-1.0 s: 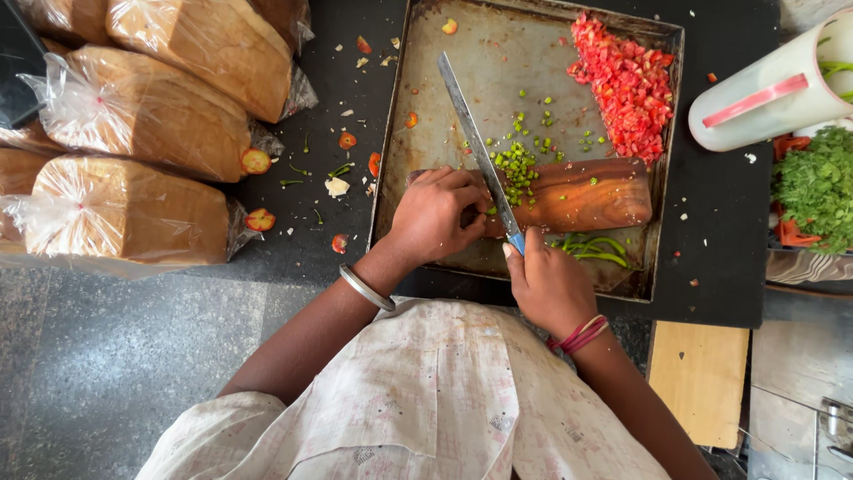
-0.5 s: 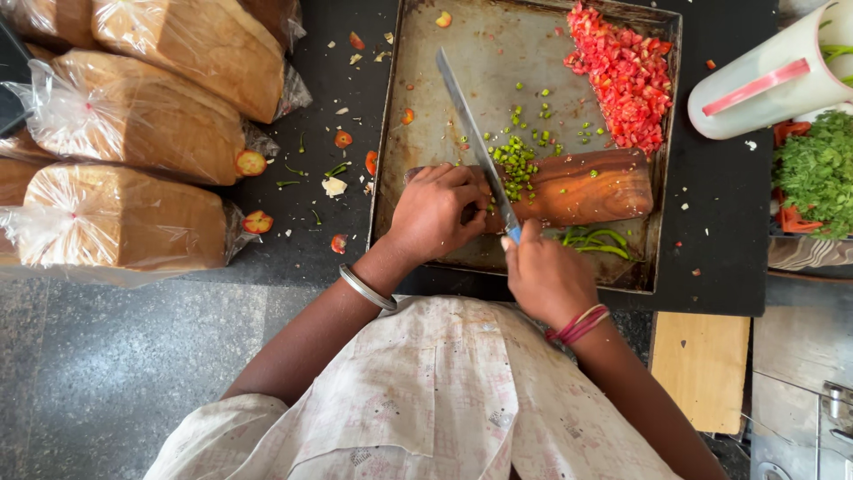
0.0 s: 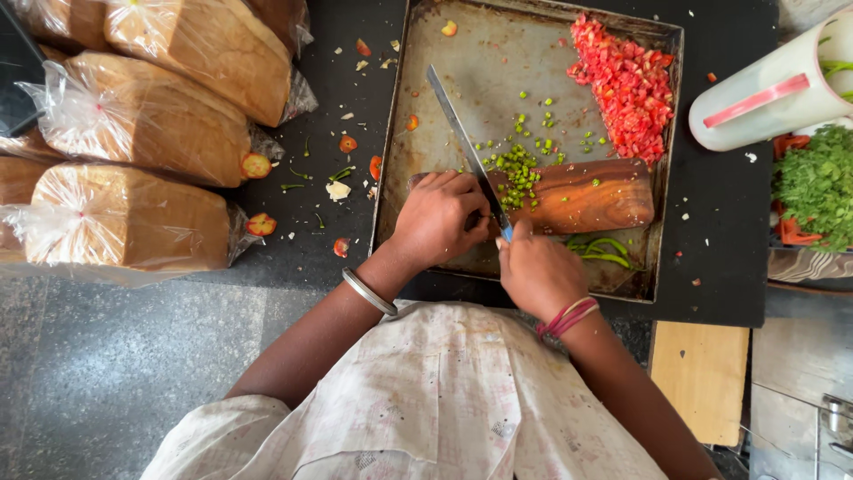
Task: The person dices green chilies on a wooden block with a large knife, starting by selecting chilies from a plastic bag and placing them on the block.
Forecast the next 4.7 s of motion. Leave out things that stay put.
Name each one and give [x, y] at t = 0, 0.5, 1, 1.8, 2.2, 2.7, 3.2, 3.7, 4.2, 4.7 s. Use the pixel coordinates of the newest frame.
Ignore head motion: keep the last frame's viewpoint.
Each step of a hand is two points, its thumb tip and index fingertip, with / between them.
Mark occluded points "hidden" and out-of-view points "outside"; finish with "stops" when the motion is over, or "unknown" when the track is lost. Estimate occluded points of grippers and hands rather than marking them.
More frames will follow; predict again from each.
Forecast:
large knife with blue handle: [471, 156] [459, 172] [688, 137] [604, 166] [489, 158] [477, 154] [494, 139] [485, 146] [490, 146] [473, 150]
left hand: [485, 223]/[479, 216] [362, 174]/[354, 169] [489, 220]/[496, 195] [476, 209]/[472, 200] [469, 221]/[479, 209] [478, 225]/[483, 214] [478, 223]/[484, 205] [472, 222]/[486, 205] [480, 225]/[482, 206] [478, 223]/[479, 211]
right hand: [502, 243]/[525, 242] [506, 258]/[524, 245] [659, 253]/[670, 268] [609, 278]/[618, 296] [520, 249]/[541, 252] [501, 241]/[524, 243] [512, 228]/[532, 235] [505, 232]/[527, 234] [514, 239]/[536, 245] [498, 238]/[521, 238]

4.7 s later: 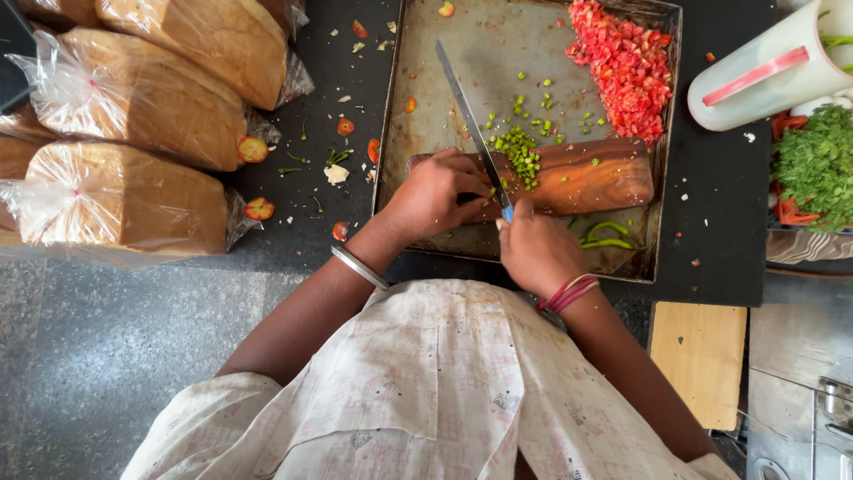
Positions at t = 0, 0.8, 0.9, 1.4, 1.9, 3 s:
right hand: [501, 222]/[524, 222] [512, 246]/[530, 240] [503, 236]/[524, 230] [506, 229]/[527, 232] [505, 235]/[528, 228] [495, 229]/[519, 226]

